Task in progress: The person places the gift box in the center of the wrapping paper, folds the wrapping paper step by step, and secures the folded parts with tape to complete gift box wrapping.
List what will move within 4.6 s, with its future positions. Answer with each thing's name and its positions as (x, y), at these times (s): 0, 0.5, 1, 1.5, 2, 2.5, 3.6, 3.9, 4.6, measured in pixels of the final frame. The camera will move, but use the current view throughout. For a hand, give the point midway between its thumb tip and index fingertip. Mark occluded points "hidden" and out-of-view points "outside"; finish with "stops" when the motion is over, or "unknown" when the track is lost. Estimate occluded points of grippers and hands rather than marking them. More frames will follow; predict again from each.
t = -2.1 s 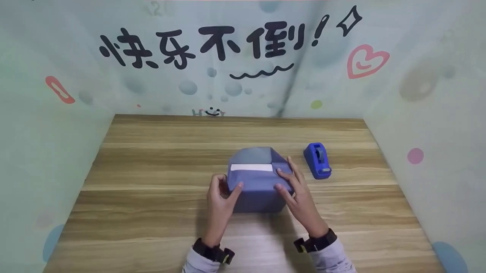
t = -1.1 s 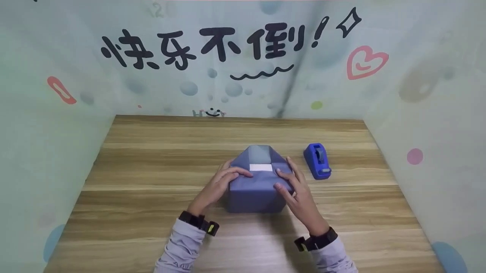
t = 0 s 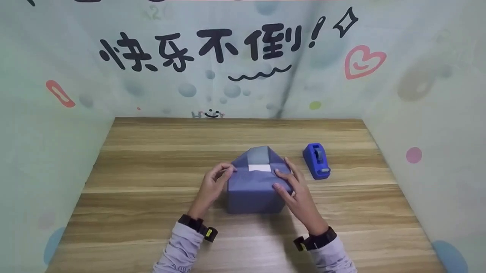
left hand: (233, 165) (241, 161) (253, 142) (228, 167) (239, 171) (238, 169) (233, 164) (241, 165) (232, 173)
right hand: (274, 173) (274, 172) (273, 173) (273, 173) (274, 173) (275, 167) (283, 165) (280, 161) (284, 165)

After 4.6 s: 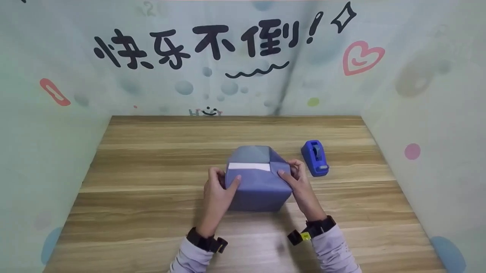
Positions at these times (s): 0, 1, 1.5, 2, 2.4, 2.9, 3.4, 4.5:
left hand: (230, 171) (236, 167) (243, 164) (240, 163) (240, 160) (237, 163) (239, 173) (243, 180)
right hand: (282, 162) (282, 161) (282, 161) (275, 160) (276, 160) (275, 162) (274, 165) (273, 182)

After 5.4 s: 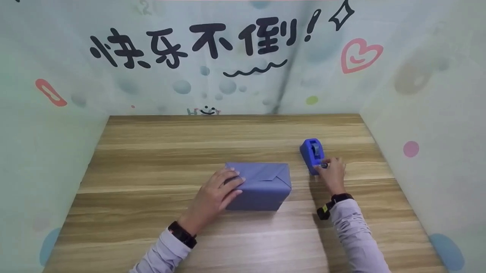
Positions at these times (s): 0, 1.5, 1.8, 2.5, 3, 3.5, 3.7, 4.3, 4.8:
right hand: (318, 158) (332, 162) (330, 166) (326, 166) stops

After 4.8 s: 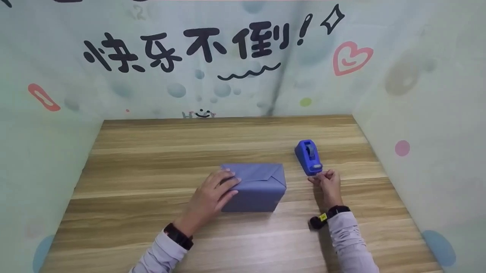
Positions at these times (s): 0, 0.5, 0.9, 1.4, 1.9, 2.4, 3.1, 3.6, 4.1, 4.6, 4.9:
piece of clear tape: (318, 173) (317, 172) (283, 171) (252, 183) (250, 183) (249, 181) (249, 182) (248, 183) (249, 183) hidden hidden
left hand: (237, 182) (237, 182) (237, 183) (239, 183) (240, 181) (240, 180) (239, 180) (241, 179) (240, 180) (235, 186) (215, 179)
right hand: (320, 169) (319, 168) (290, 168) (259, 175) (256, 176) (250, 172) (249, 181) (249, 186) (250, 188) (246, 183) (249, 178)

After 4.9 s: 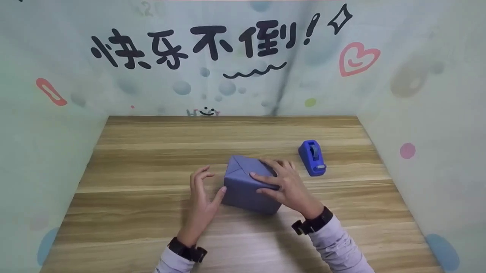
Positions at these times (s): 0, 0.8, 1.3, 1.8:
right hand: (253, 176) (273, 173) (272, 172) unknown

